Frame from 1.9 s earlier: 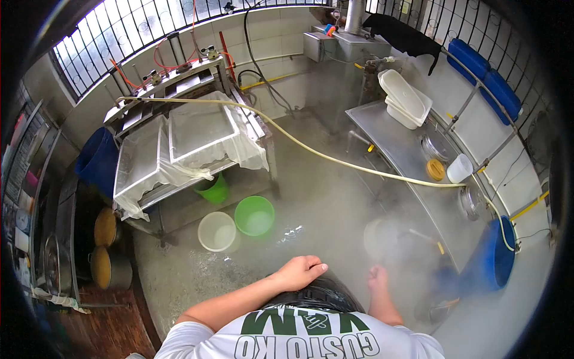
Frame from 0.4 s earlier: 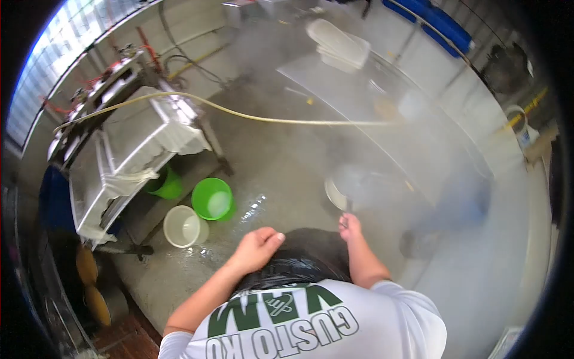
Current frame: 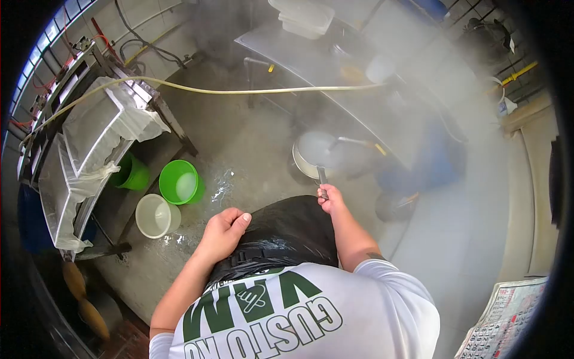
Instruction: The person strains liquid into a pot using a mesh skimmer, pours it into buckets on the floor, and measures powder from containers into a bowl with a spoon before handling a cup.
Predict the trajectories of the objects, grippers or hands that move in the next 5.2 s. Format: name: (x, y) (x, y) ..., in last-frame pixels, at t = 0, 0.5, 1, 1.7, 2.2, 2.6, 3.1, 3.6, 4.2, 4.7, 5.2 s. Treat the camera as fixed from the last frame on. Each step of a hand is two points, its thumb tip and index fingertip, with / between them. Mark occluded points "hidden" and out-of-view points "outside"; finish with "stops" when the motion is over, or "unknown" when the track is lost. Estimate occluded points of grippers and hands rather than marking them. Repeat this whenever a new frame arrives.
long-handled metal mesh skimmer: (319, 154) (320, 156) (330, 160) (334, 150) (323, 147) (319, 150) (320, 156) (321, 154) (333, 142) (341, 142) (316, 137)
left hand: (247, 214)/(243, 224) (249, 216)/(245, 224) (248, 213)/(245, 222) (250, 212)/(246, 220) (242, 210)/(241, 217) (223, 210)/(226, 219) (198, 224)/(197, 233) (205, 219)/(206, 224) (326, 171)/(325, 182) (335, 166)/(334, 171) (318, 171)/(319, 175)
right hand: (321, 183)/(322, 184) (321, 185)/(323, 186) (322, 185)/(323, 185) (322, 180)/(323, 181) (316, 175)/(317, 176) (319, 175)/(319, 176) (319, 179)/(321, 180) (321, 180)/(323, 180) (328, 175)/(327, 176) (371, 160)/(383, 153) (370, 159)/(372, 157)

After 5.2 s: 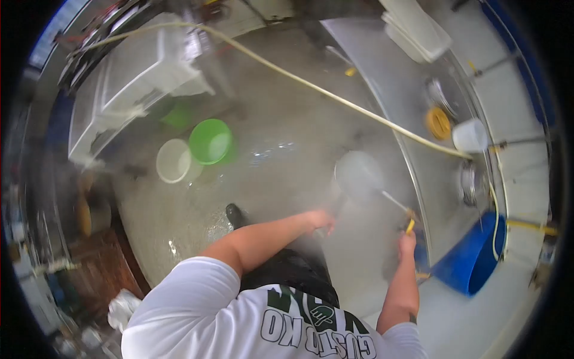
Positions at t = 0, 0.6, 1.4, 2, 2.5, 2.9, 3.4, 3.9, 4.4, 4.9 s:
long-handled metal mesh skimmer: (355, 181) (182, 193) (126, 169) (132, 187) (261, 0) outside (313, 8) (325, 26) (324, 24) (325, 19)
left hand: (334, 220)/(333, 224) (183, 243)/(185, 246) (125, 174)/(126, 175) (115, 228)/(116, 231) (176, 81)/(193, 76) (278, 26)/(269, 35) (268, 7)/(265, 8) (276, 18)/(275, 20) stops
right hand: (402, 228)/(405, 226) (317, 222)/(322, 220) (230, 167)/(239, 163) (226, 136)/(235, 132) (248, 84)/(248, 90) (326, 16)/(332, 17) (312, 15)/(316, 17) (318, 19)/(321, 22) stops

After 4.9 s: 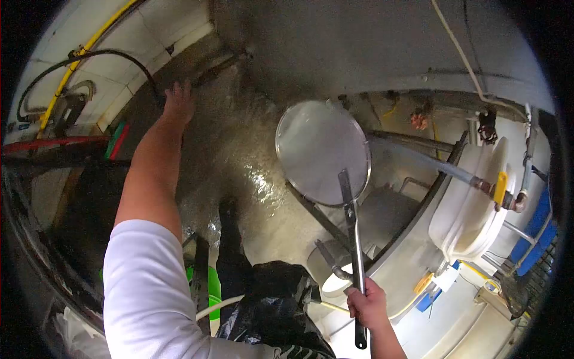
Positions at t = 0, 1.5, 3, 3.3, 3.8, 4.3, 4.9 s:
long-handled metal mesh skimmer: (334, 171) (309, 202) (401, 334) (407, 323) (413, 309) (415, 291) (418, 290)
left hand: (187, 106)/(190, 89) (223, 171)/(219, 170) outside (376, 358)/(374, 358) (404, 330)/(403, 328) (420, 299)/(415, 298) (434, 309)/(428, 307)
right hand: (350, 287)/(350, 286) (346, 286)/(349, 287) outside (347, 358)/(346, 354) (363, 358)/(362, 355) (388, 338)/(386, 335) (428, 307)/(427, 304)

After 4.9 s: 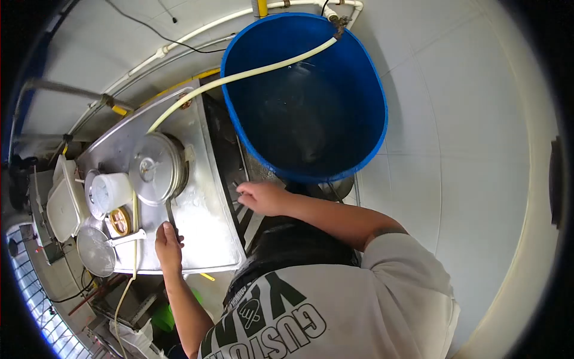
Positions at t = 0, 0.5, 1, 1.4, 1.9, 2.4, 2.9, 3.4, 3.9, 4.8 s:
long-handled metal mesh skimmer: (102, 248) (102, 248) (102, 248) (102, 248) (102, 248) (102, 248) (102, 248) (102, 248) (102, 250) (39, 188)
left hand: (169, 221)/(174, 224) (171, 207)/(173, 216) (172, 210)/(173, 218) (172, 213)/(173, 222) (175, 211)/(174, 218) (182, 220)/(184, 229) (195, 242)/(196, 247) (171, 211)/(172, 218) (189, 281)/(188, 276) (183, 290)/(182, 285)
right hand: (241, 196)/(240, 188) (218, 130)/(214, 124) (202, 123)/(208, 119) (198, 128)/(203, 124) (194, 119)/(198, 112) (199, 119)/(197, 112) (194, 115)/(194, 108) (188, 118)/(189, 116) (143, 247)/(138, 236) (163, 229)/(147, 199)

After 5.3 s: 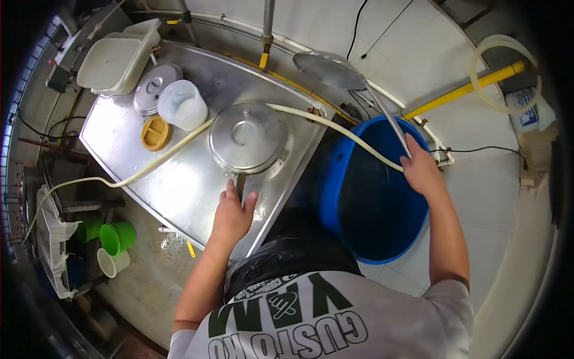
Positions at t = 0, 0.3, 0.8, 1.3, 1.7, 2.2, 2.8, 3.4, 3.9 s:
long-handled metal mesh skimmer: (341, 76) (317, 85) (299, 94) (297, 89) (310, 93) (313, 95) (313, 96) (313, 97) (311, 61)
left hand: (252, 193)/(228, 179) (247, 191)/(234, 185) (247, 186)/(242, 187) (240, 201)/(236, 204) (240, 204)/(236, 200) (231, 217)/(227, 210) (227, 219)/(224, 216) (241, 193)/(237, 191) (250, 183)/(238, 180)
right hand: (406, 155)/(410, 134) (357, 111)/(357, 104) (317, 107)/(319, 108) (323, 108)/(322, 109) (333, 107)/(335, 110) (334, 108)/(336, 110) (341, 110)/(337, 109) (341, 110)/(336, 109) (394, 115)/(386, 96)

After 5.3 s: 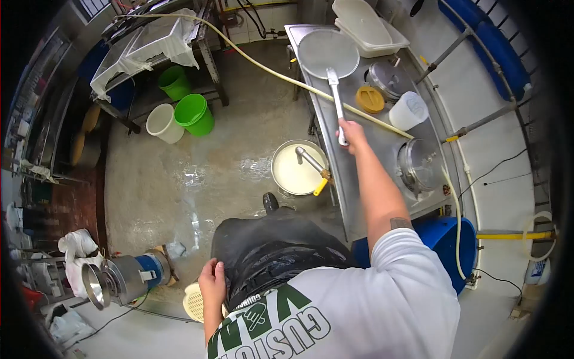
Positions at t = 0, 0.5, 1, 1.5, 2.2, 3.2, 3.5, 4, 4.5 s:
long-handled metal mesh skimmer: (330, 66) (320, 46) (288, 35) hidden hidden hidden hidden hidden hidden
green plastic bucket: (194, 114) (194, 114) (194, 114) (194, 114) (201, 133) (225, 140) stops
white plastic bucket: (165, 123) (165, 123) (165, 123) (165, 123) (157, 140) (189, 135) stops
left hand: (219, 262)/(215, 259) (184, 178)/(180, 179) (160, 156)/(157, 159) (157, 138)/(156, 147) (149, 149)/(151, 152) (190, 152)/(192, 158) (222, 158)/(221, 162) (267, 152)/(263, 156) (282, 146)/(282, 156)
right hand: (340, 115)/(339, 122) (342, 101)/(351, 97) (213, 133)/(217, 131) (188, 128)/(201, 130) (208, 126)/(212, 126) (236, 153)/(240, 158) (281, 194)/(276, 198) (295, 199)/(293, 198) (328, 201)/(328, 200)

